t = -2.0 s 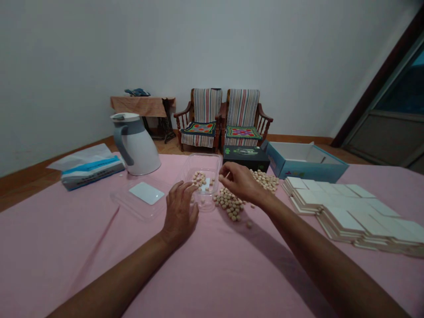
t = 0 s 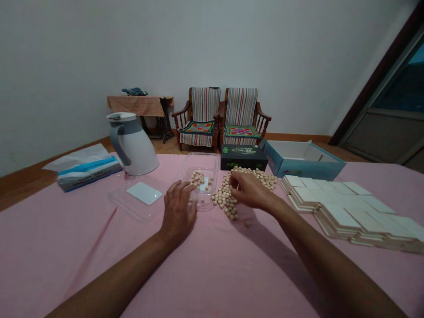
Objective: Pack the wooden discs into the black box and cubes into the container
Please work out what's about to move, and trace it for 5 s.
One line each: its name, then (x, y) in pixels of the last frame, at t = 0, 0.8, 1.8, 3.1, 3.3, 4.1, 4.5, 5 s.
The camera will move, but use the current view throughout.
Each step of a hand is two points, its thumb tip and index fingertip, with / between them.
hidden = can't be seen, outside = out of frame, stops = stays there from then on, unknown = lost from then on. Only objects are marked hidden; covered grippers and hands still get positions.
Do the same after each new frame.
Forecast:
left hand: (193, 203)/(196, 189) (192, 203)/(196, 188) (192, 203)/(196, 188) (192, 203)/(196, 188) (193, 203)/(197, 188) (192, 204)/(197, 188) (193, 202)/(195, 188) (189, 194)/(194, 186)
right hand: (234, 189)/(232, 189) (243, 209)/(238, 210) (240, 217)/(237, 216) (236, 207)/(232, 208) (225, 183)/(220, 180) (234, 208)/(231, 208) (222, 182)/(221, 182) (234, 209)/(232, 210)

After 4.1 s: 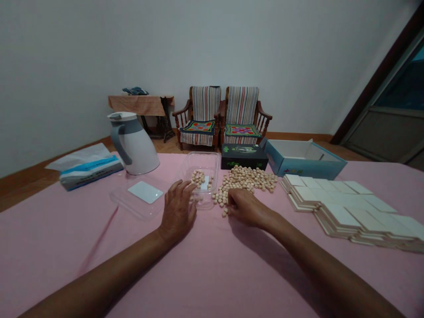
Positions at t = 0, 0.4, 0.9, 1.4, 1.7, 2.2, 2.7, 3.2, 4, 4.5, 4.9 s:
clear plastic container: (200, 179) (200, 179) (199, 178) (195, 177) (191, 176) (192, 177) stops
left hand: (191, 203)/(197, 187) (193, 201)/(195, 187) (189, 193)/(194, 185) (187, 193)/(191, 185) (183, 190)/(185, 185) (182, 190)/(185, 186) (183, 192)/(186, 187) stops
right hand: (234, 207)/(231, 206) (222, 181)/(220, 181) (234, 208)/(232, 209) (218, 174)/(216, 176) (218, 193)/(212, 192) (221, 196)/(216, 193) (217, 185)/(212, 187) (215, 204)/(215, 207) (219, 197)/(215, 197) (221, 177)/(215, 169) (231, 211)/(229, 212)

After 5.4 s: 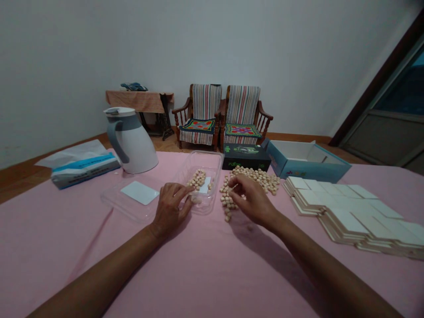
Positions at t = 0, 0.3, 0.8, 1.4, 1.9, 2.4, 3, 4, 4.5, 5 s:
right hand: (234, 196)/(230, 192) (243, 204)/(240, 206) (243, 207)/(238, 209) (232, 214)/(229, 217) (230, 194)/(223, 193) (236, 216)/(233, 221) (228, 189)/(223, 189) (236, 194)/(230, 195) (228, 206)/(228, 209) (228, 186)/(223, 181)

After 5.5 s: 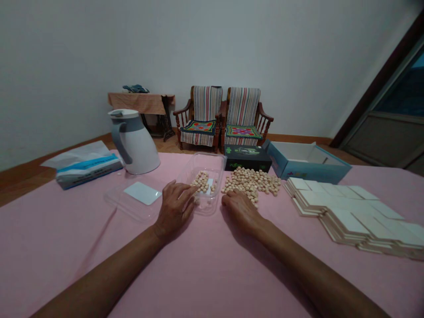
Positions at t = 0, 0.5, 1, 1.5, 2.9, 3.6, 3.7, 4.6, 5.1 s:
right hand: (228, 204)/(226, 208) (232, 181)/(226, 180) (224, 200)/(223, 203) (229, 177)/(224, 172) (236, 189)/(231, 189) (231, 165)/(226, 161) (235, 173)/(229, 172) (231, 175)/(226, 173) (233, 204)/(229, 208)

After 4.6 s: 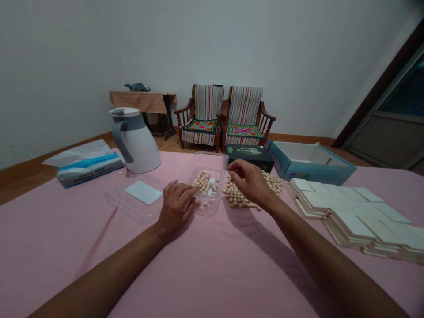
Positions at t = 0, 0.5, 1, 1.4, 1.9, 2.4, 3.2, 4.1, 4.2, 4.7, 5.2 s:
right hand: (233, 175)/(228, 173) (234, 205)/(231, 208) (233, 173)/(225, 168) (237, 200)/(233, 202) (232, 184)/(230, 183) (240, 200)/(238, 202) (228, 180)/(224, 179) (229, 179)/(225, 176) (228, 175)/(223, 172) (236, 199)/(235, 203) (224, 181)/(222, 179)

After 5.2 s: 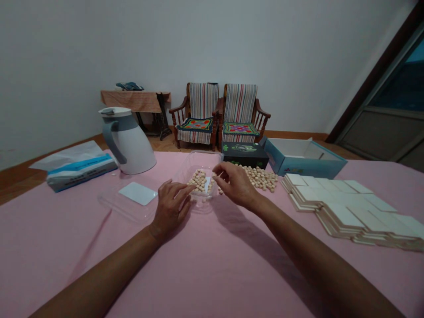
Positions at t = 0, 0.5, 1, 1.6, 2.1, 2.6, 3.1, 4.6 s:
pile of small wooden cubes: (252, 179) (252, 179) (252, 179) (252, 179) (252, 179) (252, 179) (252, 179) (265, 181)
left hand: (189, 198)/(195, 189) (188, 198)/(195, 188) (189, 198)/(195, 189) (188, 197)/(195, 190) (189, 197)/(197, 189) (188, 197)/(197, 189) (188, 196)/(196, 188) (249, 193)/(240, 178)
right hand: (219, 178)/(217, 177) (224, 192)/(223, 195) (225, 170)/(223, 168) (259, 204)/(255, 204) (228, 167)/(225, 164) (260, 197)/(256, 196) (260, 195)/(256, 196) (264, 187)/(259, 187)

